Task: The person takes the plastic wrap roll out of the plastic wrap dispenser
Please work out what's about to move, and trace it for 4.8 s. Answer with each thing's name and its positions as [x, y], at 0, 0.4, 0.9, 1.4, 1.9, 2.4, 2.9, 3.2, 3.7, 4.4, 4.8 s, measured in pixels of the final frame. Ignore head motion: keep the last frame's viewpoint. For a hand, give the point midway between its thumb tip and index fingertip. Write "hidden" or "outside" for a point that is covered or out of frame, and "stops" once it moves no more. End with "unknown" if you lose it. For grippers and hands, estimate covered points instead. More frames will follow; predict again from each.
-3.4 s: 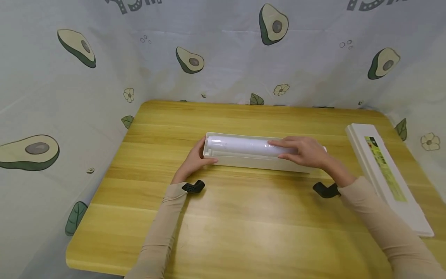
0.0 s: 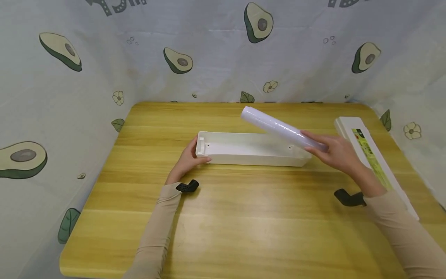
white plastic wrap roll: [285, 130] [290, 128] [293, 126] [301, 123] [311, 123] [316, 128] [322, 136] [326, 139] [333, 140] [339, 143] [340, 144]
right hand: [314, 141] [319, 140] [322, 139] [329, 136] [336, 135] [341, 138] [345, 146] [349, 149] [354, 151] [360, 152] [360, 154]

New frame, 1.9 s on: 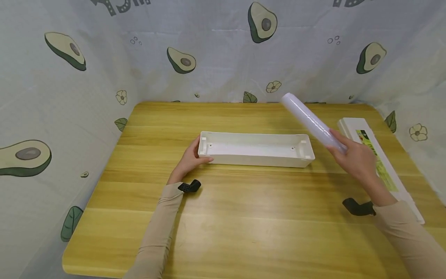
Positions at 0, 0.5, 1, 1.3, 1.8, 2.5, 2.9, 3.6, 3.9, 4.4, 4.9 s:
white plastic wrap roll: [314, 124] [320, 129] [325, 137] [330, 140] [337, 141] [343, 144] [344, 145] [349, 151] [350, 153] [352, 154] [354, 155]
right hand: [340, 136] [345, 139] [349, 148] [353, 150] [358, 152] [365, 153] [364, 155] [370, 157] [373, 155] [380, 151] [377, 142]

